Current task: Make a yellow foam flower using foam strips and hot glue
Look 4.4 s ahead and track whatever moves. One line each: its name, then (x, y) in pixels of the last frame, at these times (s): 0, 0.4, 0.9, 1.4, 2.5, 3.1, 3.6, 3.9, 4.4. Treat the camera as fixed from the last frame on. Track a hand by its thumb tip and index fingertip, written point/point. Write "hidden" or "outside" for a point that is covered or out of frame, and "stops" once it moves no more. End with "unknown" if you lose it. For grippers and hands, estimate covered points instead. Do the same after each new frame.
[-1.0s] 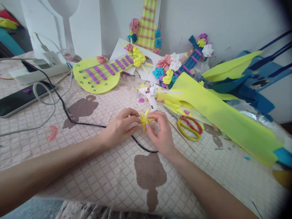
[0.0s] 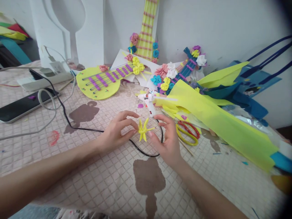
yellow foam flower: (143, 131) (147, 129) (152, 130) (153, 131) (155, 130) (152, 132) (151, 133) stops
left hand: (135, 130)/(138, 131) (132, 130)/(143, 132) (129, 130)/(145, 133) (132, 131)/(146, 134) (132, 132)/(148, 134) (133, 134)/(147, 135) (136, 137)/(146, 139) (135, 139)/(147, 139) (132, 138)/(146, 139)
right hand: (152, 133)/(158, 117) (151, 133)/(157, 116) (148, 133)/(159, 110) (149, 133)/(157, 112) (151, 133)/(154, 115) (149, 135)/(152, 116) (148, 137)/(151, 117) (148, 137)/(150, 118) (147, 138)/(149, 119)

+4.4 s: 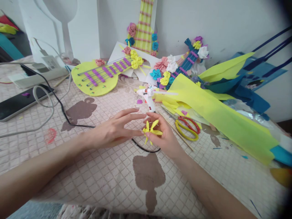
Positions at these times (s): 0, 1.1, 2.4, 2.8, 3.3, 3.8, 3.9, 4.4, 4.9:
yellow foam flower: (151, 131) (150, 131) (151, 133) (153, 130) (144, 133) stops
left hand: (131, 134)/(145, 135) (132, 139)/(145, 139) (132, 139)/(144, 140) (132, 133)/(143, 129) (139, 133)/(140, 133) (136, 130)/(138, 130) (136, 131)/(139, 129) stops
right hand: (147, 134)/(148, 115) (146, 136)/(146, 116) (146, 137)/(145, 117) (151, 128)/(150, 116) (146, 129)/(143, 120) (146, 127)/(146, 120) stops

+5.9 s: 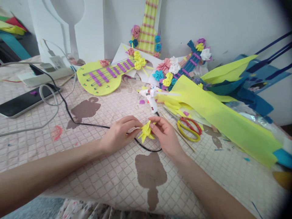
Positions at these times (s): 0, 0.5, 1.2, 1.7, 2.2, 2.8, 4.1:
yellow foam flower: (146, 131) (146, 132) (137, 127) (137, 127) (137, 127) (138, 127) (140, 125)
left hand: (139, 129)/(144, 127) (138, 130)/(141, 130) (131, 121)/(133, 119) (133, 113)/(125, 119) (130, 124)/(129, 124) (130, 126)/(129, 129) (134, 130)/(134, 133)
right hand: (150, 125)/(149, 120) (150, 124)/(149, 120) (154, 121)/(152, 124) (156, 120)/(156, 130) (152, 125)/(152, 125) (151, 128)/(148, 129) (145, 133)/(141, 134)

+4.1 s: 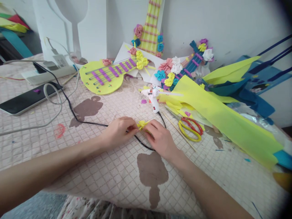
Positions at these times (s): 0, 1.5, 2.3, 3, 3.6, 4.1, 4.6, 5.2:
yellow foam flower: (142, 125) (145, 123) (146, 123) (146, 124) (146, 124) (146, 125) (148, 126) (148, 126)
thin wooden skewer: (179, 131) (179, 131) (179, 131) (179, 131) (179, 131) (179, 131) (179, 131) (174, 117)
left hand: (136, 129)/(136, 132) (143, 127)/(143, 128) (144, 128)/(144, 128) (143, 128)/(143, 128) (144, 127)/(143, 129) stops
right hand: (147, 132)/(143, 133) (149, 130)/(145, 130) (150, 130)/(146, 130) (151, 130)/(147, 131) (151, 130)/(148, 131) (150, 129)/(147, 130) (158, 125)/(155, 125) (176, 121)/(176, 121)

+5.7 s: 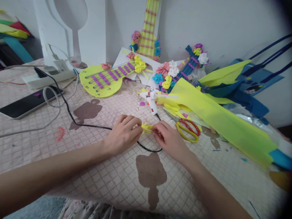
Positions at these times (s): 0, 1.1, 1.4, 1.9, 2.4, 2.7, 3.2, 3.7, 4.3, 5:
thin wooden skewer: (163, 130) (167, 140) stops
left hand: (141, 130)/(141, 132) (141, 133)/(141, 135) (141, 133)/(143, 133) (142, 134)/(142, 135) (141, 135)/(143, 136) stops
right hand: (156, 133)/(153, 133) (148, 135)/(147, 134) (148, 136)/(147, 135) (148, 136)/(147, 137) (148, 137)/(147, 138) (146, 138)/(145, 136) (147, 137)/(143, 137) (149, 138)/(146, 137) (148, 138)/(144, 139) (148, 138)/(145, 139)

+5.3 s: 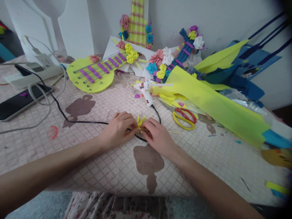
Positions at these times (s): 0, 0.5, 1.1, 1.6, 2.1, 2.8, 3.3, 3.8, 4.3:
right hand: (143, 130)/(141, 132) (143, 131)/(140, 131) (142, 130)/(138, 131) (143, 129)/(140, 131) (142, 130)/(140, 131) (143, 129)/(141, 131) (143, 129)/(142, 132) (142, 131)/(141, 133) (138, 135)/(138, 139)

